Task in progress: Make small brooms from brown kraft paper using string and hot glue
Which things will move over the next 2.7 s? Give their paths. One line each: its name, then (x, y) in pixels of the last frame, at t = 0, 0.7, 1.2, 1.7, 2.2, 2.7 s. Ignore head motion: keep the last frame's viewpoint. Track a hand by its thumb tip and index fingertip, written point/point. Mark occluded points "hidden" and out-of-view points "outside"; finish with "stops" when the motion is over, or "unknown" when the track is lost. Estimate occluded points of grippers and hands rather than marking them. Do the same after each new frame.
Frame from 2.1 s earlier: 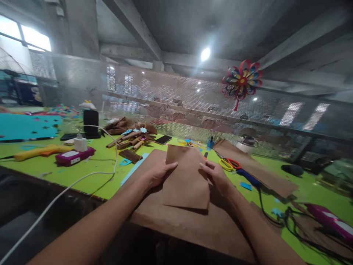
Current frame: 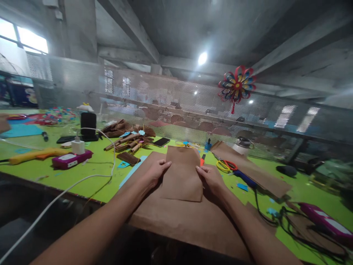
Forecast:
stack of small kraft paper sheets: (183, 173) (185, 172) (194, 158) (231, 170) (241, 181) outside
left hand: (174, 163)/(173, 166) (175, 161)/(173, 167) (175, 162)/(174, 167) (179, 173)/(177, 175) (182, 181)/(181, 180) (181, 222)/(185, 209)
right hand: (196, 167)/(203, 177) (196, 169)/(196, 170) (205, 159)/(205, 158) (241, 168)/(239, 167) (254, 178)/(254, 178) outside

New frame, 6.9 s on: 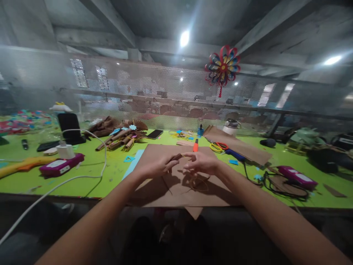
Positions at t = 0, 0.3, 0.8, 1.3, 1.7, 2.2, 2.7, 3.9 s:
small kraft paper sheet: (185, 182) (185, 182) (189, 173) (192, 177) (195, 178) (190, 177) stops
small rolled kraft paper broom: (174, 158) (170, 166) (171, 162) (173, 164) (173, 166) (174, 171) stops
left hand: (180, 162)/(184, 156) (177, 171)/(175, 174) (175, 167)/(178, 166) (178, 169)/(179, 169) (178, 168)/(182, 169) (179, 173)/(181, 175) (177, 171)/(178, 175) (175, 170)/(178, 174)
right hand: (184, 169)/(177, 160) (204, 164)/(201, 165) (200, 162)/(198, 156) (210, 166)/(205, 155) (196, 157)/(188, 154) (189, 155)/(183, 150) unknown

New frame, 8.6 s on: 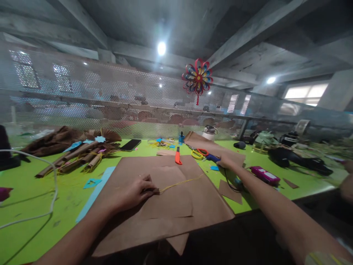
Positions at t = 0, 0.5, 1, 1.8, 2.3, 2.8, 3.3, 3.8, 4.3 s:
large kraft paper sheet: (157, 197) (157, 197) (157, 197) (157, 197) (157, 197) (159, 185) (161, 177) (162, 172) (157, 168)
long kraft paper strips: (214, 148) (216, 148) (217, 148) (259, 264) outside outside outside outside outside
yellow string: (179, 183) (180, 179) (182, 172) (183, 193) stops
left hand: (156, 191)/(159, 193) (156, 190)/(158, 194) (156, 189)/(157, 194) (163, 231)/(168, 195) (153, 246)/(171, 206) (163, 208)/(167, 209) (163, 192)/(170, 180) (159, 180)/(161, 174) (156, 170)/(157, 171)

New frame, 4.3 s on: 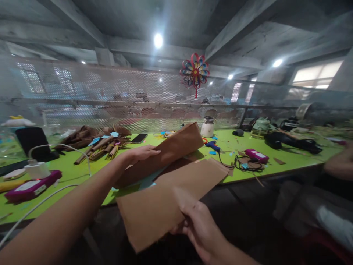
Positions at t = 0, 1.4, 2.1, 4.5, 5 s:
large kraft paper sheet: (163, 152) hidden (171, 174) stops
long kraft paper strips: (172, 197) (116, 183) stops
yellow string: (181, 163) (181, 163) (174, 164) (175, 163) (173, 165)
small rolled kraft paper broom: hidden hidden (160, 175) (166, 167) (166, 166)
blue hot glue gun: (213, 146) (213, 146) (213, 146) (188, 150) (184, 155)
right hand: (178, 209)/(174, 206) (162, 198)/(161, 209) (192, 171)/(190, 173) (188, 150)/(189, 159) (183, 156)/(187, 165)

